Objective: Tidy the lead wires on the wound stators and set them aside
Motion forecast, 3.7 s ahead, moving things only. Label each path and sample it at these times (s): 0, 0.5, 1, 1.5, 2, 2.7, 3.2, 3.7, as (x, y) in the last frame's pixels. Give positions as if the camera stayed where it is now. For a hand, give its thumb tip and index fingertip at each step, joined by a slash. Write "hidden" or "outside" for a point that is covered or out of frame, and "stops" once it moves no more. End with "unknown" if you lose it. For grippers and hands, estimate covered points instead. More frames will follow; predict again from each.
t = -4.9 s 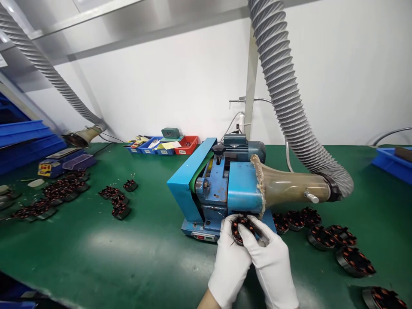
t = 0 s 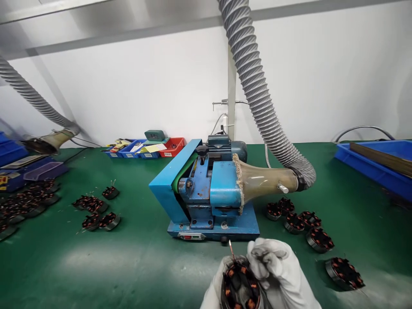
copper-wound black stator: (241, 287) (234, 250) (229, 230) (232, 239) (223, 265) (230, 276) (236, 281) (241, 287)
right hand: (270, 255)/(262, 257) (258, 223)/(253, 224) (220, 231)/(222, 217) (224, 239)/(226, 228) (246, 281)/(244, 245) (268, 237)/(258, 229) (266, 235)/(257, 235) (285, 224)/(279, 219)

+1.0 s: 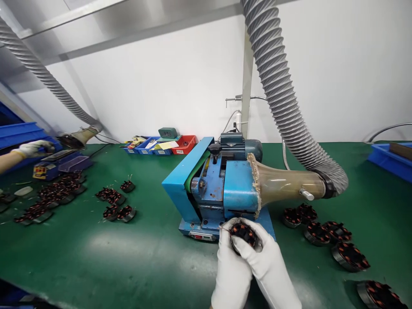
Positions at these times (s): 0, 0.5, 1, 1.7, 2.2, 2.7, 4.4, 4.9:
copper-wound black stator: (244, 237) (249, 249) (238, 276) (246, 290) (252, 297) (259, 305) (119, 229) (119, 229)
copper-wound black stator: (381, 297) (381, 297) (381, 297) (381, 297) (381, 297) (381, 297) (386, 298) (281, 305)
left hand: (241, 235)/(238, 223) (247, 245)/(243, 230) (235, 269)/(239, 251) (238, 287)/(260, 280) unknown
right hand: (233, 236)/(235, 221) (237, 246)/(239, 233) (264, 298)/(260, 255) (293, 253)/(278, 240) (290, 250)/(277, 248) (314, 239)/(304, 231) (376, 300)/(378, 286) outside/(286, 272)

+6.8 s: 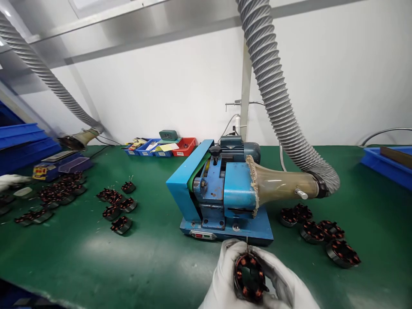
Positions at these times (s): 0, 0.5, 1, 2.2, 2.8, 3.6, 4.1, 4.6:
copper-wound black stator: (250, 276) (257, 303) (255, 289) (243, 272) (244, 272) (246, 289) (250, 276) (240, 228)
left hand: (256, 297)/(251, 252) outside/(255, 270) (275, 308)/(249, 255) (255, 277)/(240, 249) (236, 245)/(245, 251) (237, 264)/(242, 256) (260, 295)/(245, 246) (244, 230)/(233, 219)

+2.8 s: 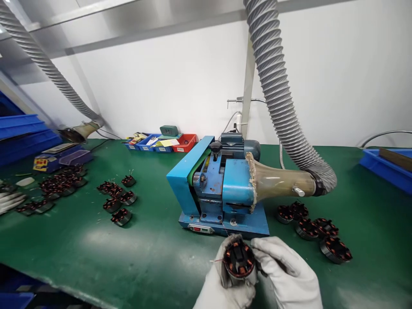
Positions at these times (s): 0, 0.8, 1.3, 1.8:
copper-wound black stator: (239, 261) (241, 277) (245, 265) (237, 221)
left hand: (232, 237)/(241, 243) (232, 254)/(238, 248) (254, 284)/(242, 238) (241, 223)/(230, 213)
right hand: (254, 252)/(251, 247) (273, 257)/(262, 231) (271, 236)/(268, 227) (232, 219)/(236, 211)

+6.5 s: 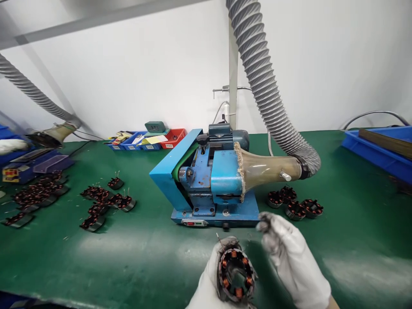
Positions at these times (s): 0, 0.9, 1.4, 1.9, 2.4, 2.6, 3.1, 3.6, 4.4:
copper-wound black stator: (236, 275) (232, 217) (233, 215) (234, 220) (234, 265) (227, 260) (234, 278) (241, 277) (230, 220)
left hand: (254, 279)/(238, 242) (232, 220)/(228, 205) (235, 217)/(231, 203) (236, 226)/(230, 210) (242, 279)/(227, 238) (223, 243)/(228, 240) (219, 248)/(234, 252) (248, 271)/(240, 254) (239, 222)/(224, 208)
right hand: (269, 222)/(261, 217) (222, 219)/(225, 205) (223, 214)/(225, 205) (224, 227)/(226, 212) (242, 265)/(258, 264) (267, 259)/(264, 239) (266, 238)/(258, 255) (257, 220)/(255, 224) (223, 221)/(229, 208)

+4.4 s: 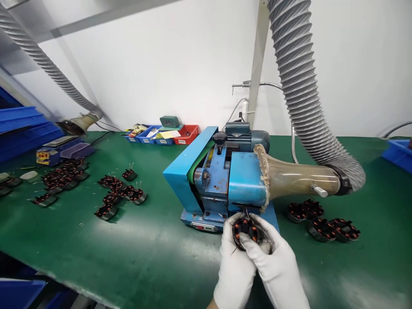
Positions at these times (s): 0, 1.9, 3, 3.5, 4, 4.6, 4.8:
copper-wound black stator: (247, 233) (115, 211) stops
copper-wound black stator: (321, 230) (306, 268) (249, 227) (253, 241) (252, 289) (258, 301) (251, 263)
left hand: (258, 237)/(240, 218) (234, 277)/(224, 248) (257, 232)/(241, 214) (257, 245)/(239, 220) outside/(248, 257) outside/(256, 262) (268, 281)/(249, 237)
right hand: (240, 234)/(246, 217) (302, 265)/(307, 279) (237, 231)/(242, 219) (238, 242)/(244, 227) (285, 264)/(292, 299) (309, 235)/(302, 229) (257, 261)/(255, 231)

